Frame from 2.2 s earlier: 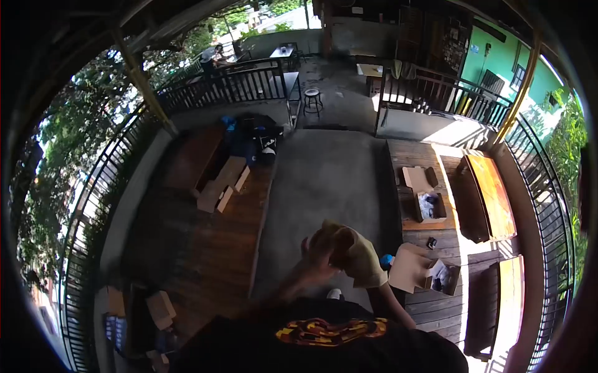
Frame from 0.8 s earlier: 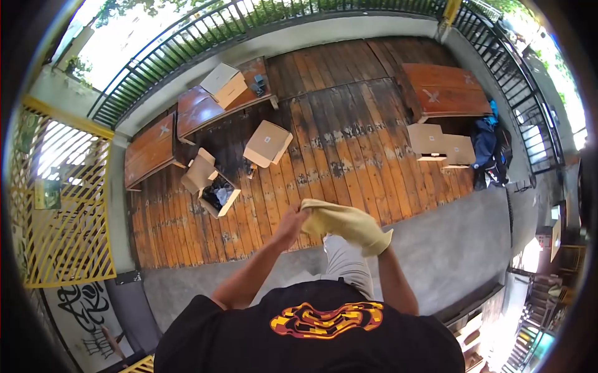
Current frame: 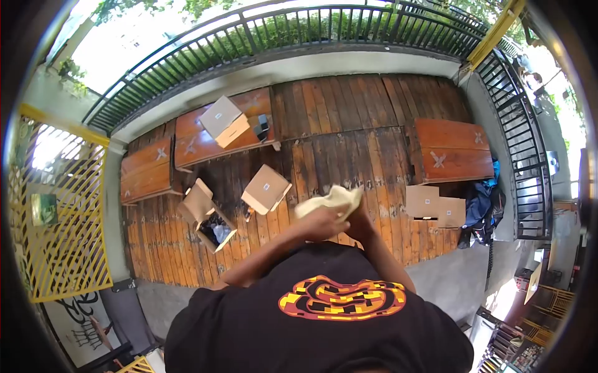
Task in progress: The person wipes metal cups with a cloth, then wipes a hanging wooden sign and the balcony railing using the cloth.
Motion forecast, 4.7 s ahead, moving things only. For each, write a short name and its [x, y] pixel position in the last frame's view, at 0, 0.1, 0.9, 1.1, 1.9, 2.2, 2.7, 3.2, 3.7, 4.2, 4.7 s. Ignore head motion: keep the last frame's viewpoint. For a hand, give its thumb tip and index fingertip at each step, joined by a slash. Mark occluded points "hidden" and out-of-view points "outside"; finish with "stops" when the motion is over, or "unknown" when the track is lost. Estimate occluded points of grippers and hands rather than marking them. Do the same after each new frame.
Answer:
yellow cleaning cloth: [332, 201] [345, 164] [369, 25] [358, 11] outside outside outside outside outside outside outside
left hand: [344, 225]/[346, 206] [354, 201]/[359, 184] [376, 35]/[375, 35] [349, 16]/[352, 13] outside outside stops
right hand: [359, 189]/[333, 189] [374, 151]/[340, 151] [379, 31]/[369, 31] [368, 11]/[357, 8] outside outside outside outside outside outside outside

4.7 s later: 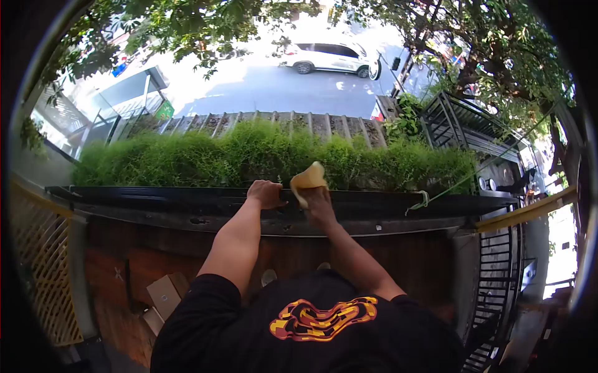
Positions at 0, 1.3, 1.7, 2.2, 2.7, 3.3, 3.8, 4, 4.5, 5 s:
yellow cleaning cloth: [309, 180] [314, 194] [310, 199] [162, 200] [157, 194] [232, 209] [228, 173] [211, 141] hidden hidden
left hand: [285, 203]/[277, 193] [271, 202]/[269, 189] [193, 220]/[191, 213] [141, 230]/[144, 227] [148, 219]/[151, 216] [193, 211]/[197, 206] [236, 179]/[235, 153] [190, 122]/[214, 110] unknown
right hand: [308, 204]/[309, 193] [296, 208]/[294, 188] [286, 194]/[294, 183] [152, 201]/[154, 191] [154, 209]/[150, 197] [243, 217]/[247, 211] [220, 181]/[234, 150] [207, 154]/[244, 113] unknown

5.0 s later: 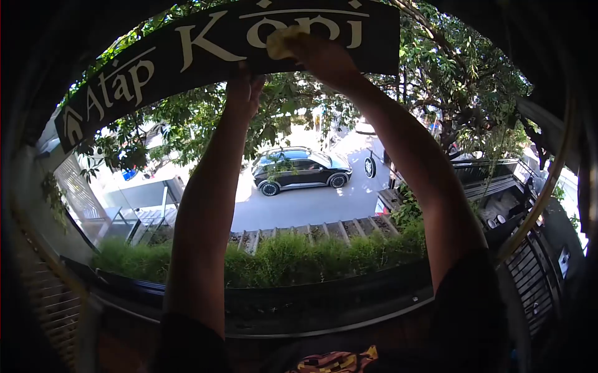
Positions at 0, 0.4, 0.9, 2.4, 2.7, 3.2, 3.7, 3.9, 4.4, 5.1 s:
yellow cleaning cloth: [286, 41] [296, 27] [311, 9] [309, 69] [339, 15] [372, 25] [351, 32] [376, 7] [340, 124] [315, 216]
left hand: [242, 61]/[248, 58] [240, 62]/[246, 59] [244, 62]/[248, 59] [244, 63]/[248, 60] [244, 63]/[248, 58] [248, 60]/[248, 59] [243, 62]/[243, 62] [242, 60]/[246, 60] [241, 66]/[249, 65] [291, 218]/[292, 212]
right hand: [301, 57]/[290, 42] [304, 48]/[299, 32] [314, 29]/[310, 14] [314, 82]/[305, 68] [336, 26]/[340, 10] [367, 8]/[371, 2] [352, 41]/[350, 24] [369, 14]/[379, 10] [347, 106]/[335, 108] [323, 205]/[311, 206]

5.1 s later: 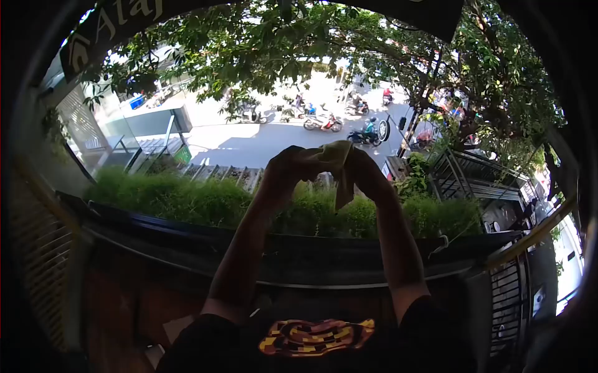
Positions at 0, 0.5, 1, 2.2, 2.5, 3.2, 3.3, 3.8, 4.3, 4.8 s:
yellow cleaning cloth: [336, 165] [277, 206] [290, 197] [259, 163] [320, 32] outside [149, 1] outside [392, 29] [403, 201]
left hand: [310, 161]/[311, 155] [248, 180]/[253, 187] [271, 211]/[271, 210] [266, 220]/[269, 203] [189, 116]/[200, 100] [175, 6]/outside [171, 7]/outside [172, 7]/outside [198, 24]/[216, 16] [361, 183]/[375, 191]
right hand: [348, 154]/[333, 152] [311, 205]/[310, 204] [316, 167]/[288, 157] [267, 179]/[265, 163] [347, 32]/[350, 14] outside [149, 13]/outside outside [409, 38]/[404, 24] [435, 196]/[419, 179]

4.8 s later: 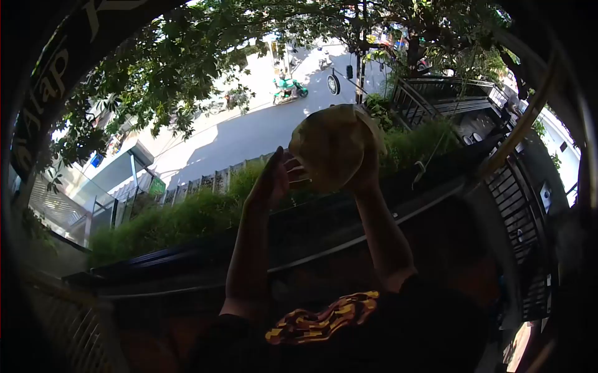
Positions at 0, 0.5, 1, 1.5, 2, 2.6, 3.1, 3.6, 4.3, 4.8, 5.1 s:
yellow cleaning cloth: [332, 147] [350, 193] [355, 250] [439, 242] [477, 232] [491, 174] [488, 153] [496, 141] [485, 136] [484, 137] [477, 140]
left hand: [280, 148]/[301, 150] [320, 171]/[326, 169] [345, 206]/[350, 208] [451, 265]/[450, 262] [476, 227]/[473, 222] [489, 169]/[488, 166] [470, 141]/[467, 140] [474, 156]/[468, 142] [469, 152]/[458, 145] stops
right hand: [364, 129]/[341, 119] [396, 191]/[384, 184] [386, 257]/[375, 256] [452, 248]/[441, 244] [489, 230]/[483, 224] [496, 173]/[489, 171] [491, 147]/[487, 146] [495, 138]/[495, 142] [489, 138]/[488, 136] [482, 138]/[482, 136] [479, 143]/[478, 142]

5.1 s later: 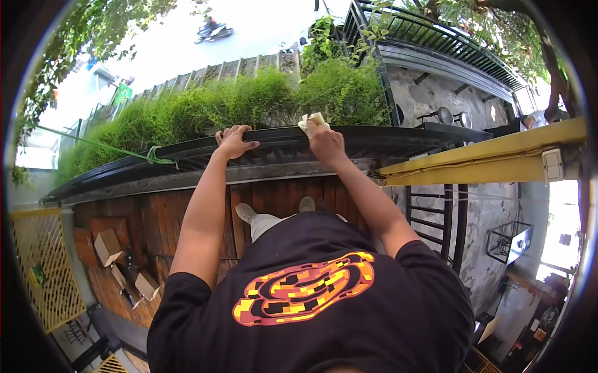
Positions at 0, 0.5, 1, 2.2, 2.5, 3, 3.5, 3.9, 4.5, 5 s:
yellow cleaning cloth: [314, 124] [355, 123] [391, 124] [278, 129] [388, 131] [319, 119] [387, 131] [345, 119] [386, 136] [287, 130]
right hand: [314, 131]/[315, 127] [449, 125]/[450, 128] [380, 128]/[386, 128] [278, 143]/[280, 139] [395, 128]/[399, 121] [314, 118]/[316, 116] [399, 123]/[398, 121] [337, 129]/[343, 123] [391, 132]/[394, 125] [277, 143]/[284, 144]

